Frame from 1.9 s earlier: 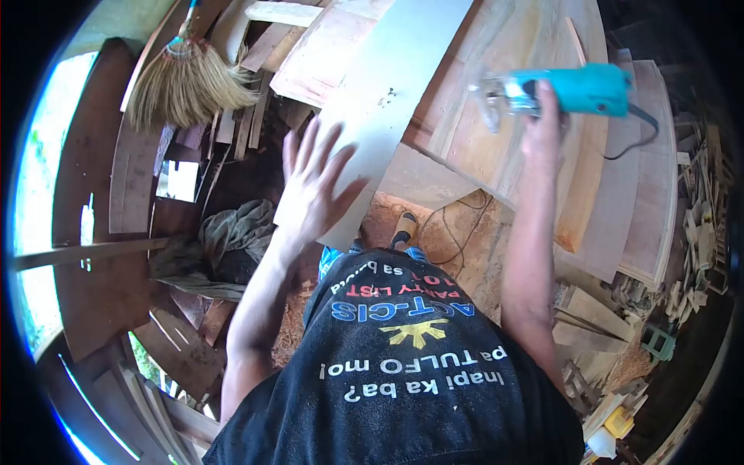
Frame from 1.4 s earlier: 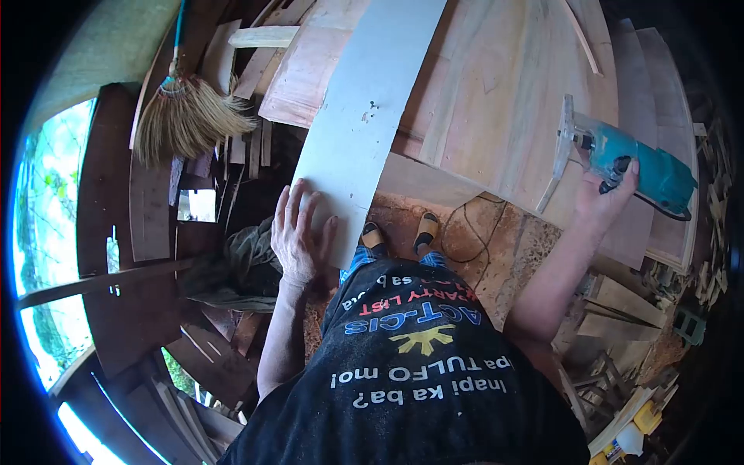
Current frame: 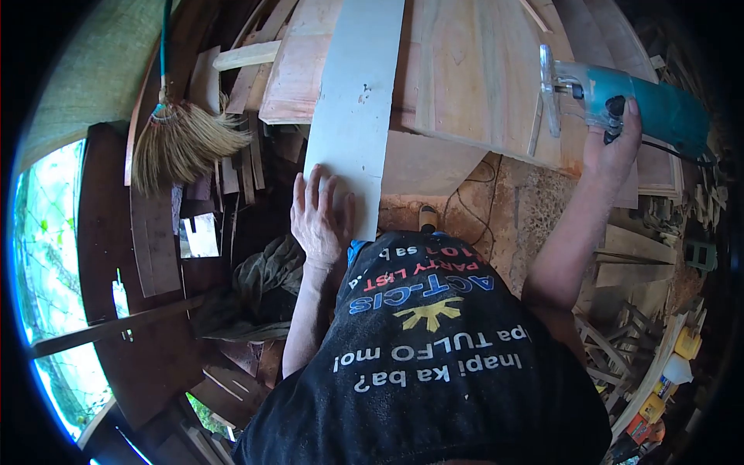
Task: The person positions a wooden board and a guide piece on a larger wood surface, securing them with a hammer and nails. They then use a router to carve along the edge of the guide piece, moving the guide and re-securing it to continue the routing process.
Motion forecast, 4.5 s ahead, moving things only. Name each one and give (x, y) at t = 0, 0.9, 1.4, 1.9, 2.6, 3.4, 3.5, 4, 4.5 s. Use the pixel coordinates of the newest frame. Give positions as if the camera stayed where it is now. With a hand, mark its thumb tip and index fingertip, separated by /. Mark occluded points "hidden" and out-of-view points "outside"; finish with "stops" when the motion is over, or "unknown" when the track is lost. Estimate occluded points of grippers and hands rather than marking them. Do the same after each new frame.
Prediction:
teal corded trim router: (623, 107) (626, 101) (612, 97) (606, 89) (576, 86) (511, 84) (507, 83) (449, 70) (434, 78)
left hand: (345, 197)/(334, 177) (327, 192)/(307, 165) (327, 193)/(305, 165) (327, 193)/(305, 164) (327, 193)/(306, 166) (326, 192)/(304, 166) (328, 193)/(307, 168) (401, 148)/(402, 119) (397, 149)/(397, 131)
right hand: (633, 102)/(624, 87) (625, 97)/(621, 80) (601, 91)/(607, 74) (597, 83)/(601, 68) (560, 83)/(563, 67) (488, 92)/(499, 75) (484, 93)/(494, 75) (422, 95)/(440, 70) (406, 110)/(430, 79)

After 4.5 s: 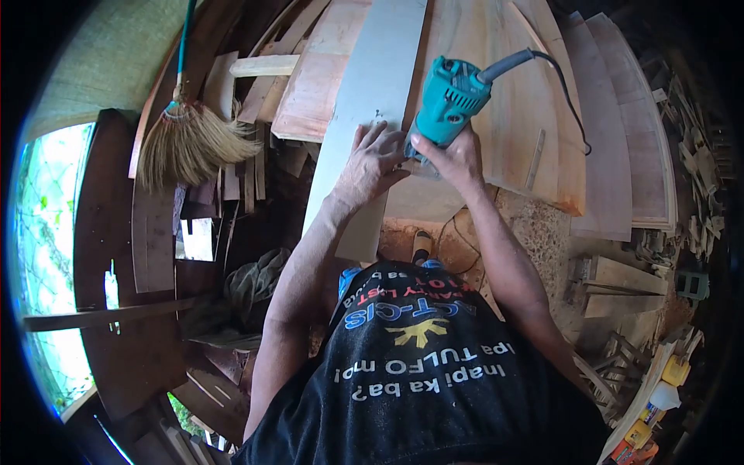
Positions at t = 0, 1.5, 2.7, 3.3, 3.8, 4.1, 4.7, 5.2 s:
teal corded trim router: (444, 112) (595, 119) (459, 107) (441, 110) (443, 101) (444, 97) (445, 91) (445, 80)
left hand: (403, 176)/(404, 159) (275, 272)/(278, 278) (408, 174)/(415, 154) (405, 169)/(405, 157) (408, 160)/(402, 149) (410, 154)/(409, 152) (408, 147)/(404, 145) (409, 139)/(409, 134)
right hand: (415, 140)/(440, 111) (585, 108)/(588, 100) (430, 133)/(454, 110) (417, 134)/(442, 110) (417, 128)/(444, 101) (419, 122)/(442, 100) (420, 116)/(446, 90) (422, 105)/(448, 82)

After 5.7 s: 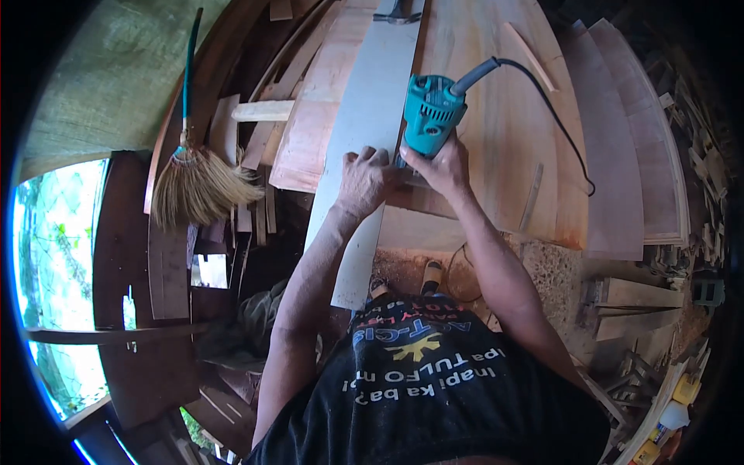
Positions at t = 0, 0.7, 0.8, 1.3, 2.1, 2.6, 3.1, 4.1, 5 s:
teal corded trim router: (429, 122) (429, 110) (430, 108) (431, 101) (431, 87) (433, 80) (433, 70) (434, 53) (435, 42)
left hand: (397, 184)/(395, 180) (399, 176)/(397, 167) (399, 174)/(397, 165) (400, 160)/(402, 155) (402, 143)/(404, 138) (404, 135)/(406, 128) (405, 127)/(408, 122) (412, 107)/(410, 105) (412, 91)/(414, 88)
right hand: (405, 152)/(432, 122) (404, 141)/(433, 115) (404, 139)/(433, 113) (404, 130)/(434, 107) (407, 114)/(436, 94) (409, 104)/(437, 86) (413, 94)/(438, 78) (417, 75)/(440, 62) (417, 62)/(441, 47)

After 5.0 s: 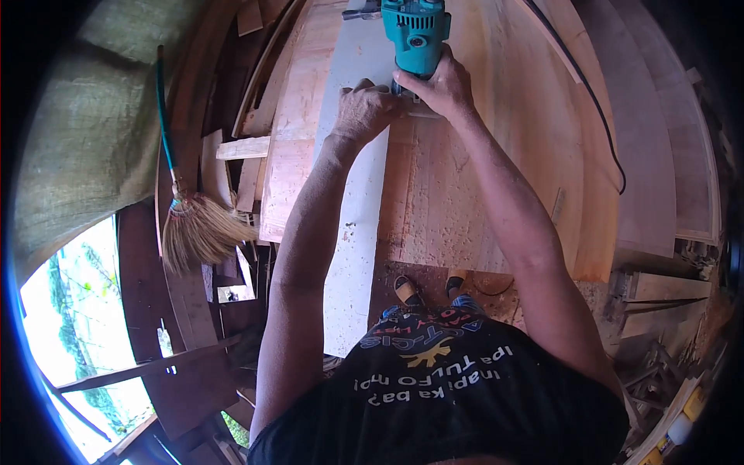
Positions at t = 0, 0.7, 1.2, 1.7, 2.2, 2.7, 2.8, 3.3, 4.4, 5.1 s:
teal corded trim router: (416, 44) (418, 34) (418, 23) (420, 14) (419, 8) (419, 8) (419, 8) (418, 5) outside outside
left hand: (398, 113)/(400, 108) (401, 100)/(403, 94) (401, 89)/(402, 84) (403, 81)/(404, 75) (403, 74)/(405, 66) (427, 105)/(411, 74) (430, 102)/(411, 73) (430, 94)/(411, 68) (420, 80)/(412, 53) (420, 68)/(413, 43)
right hand: (395, 79)/(428, 48) (396, 64)/(428, 36) (397, 53)/(429, 29) (399, 45)/(429, 22) (400, 35)/(429, 16) (400, 35)/(428, 16) (400, 34)/(428, 16) (401, 30)/(428, 12) (402, 15)/(430, 1) (404, 7)/outside

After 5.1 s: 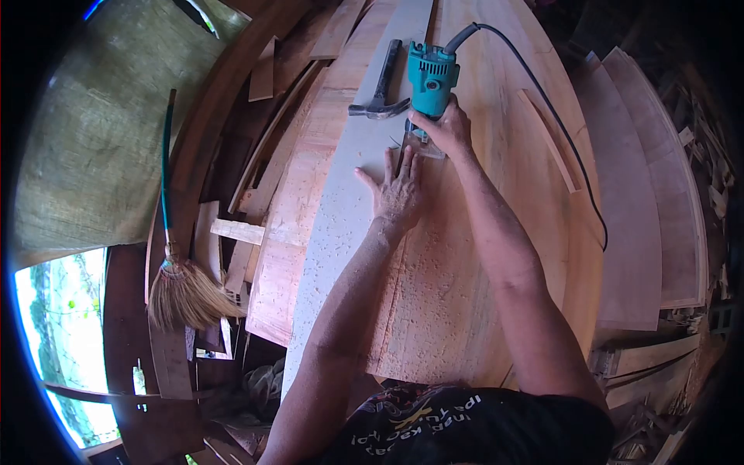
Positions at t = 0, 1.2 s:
teal corded trim router: (430, 90) (433, 71)
left hand: (417, 185)/(414, 156) (390, 187)/(380, 160)
right hand: (410, 116)/(438, 98) (413, 96)/(439, 82)

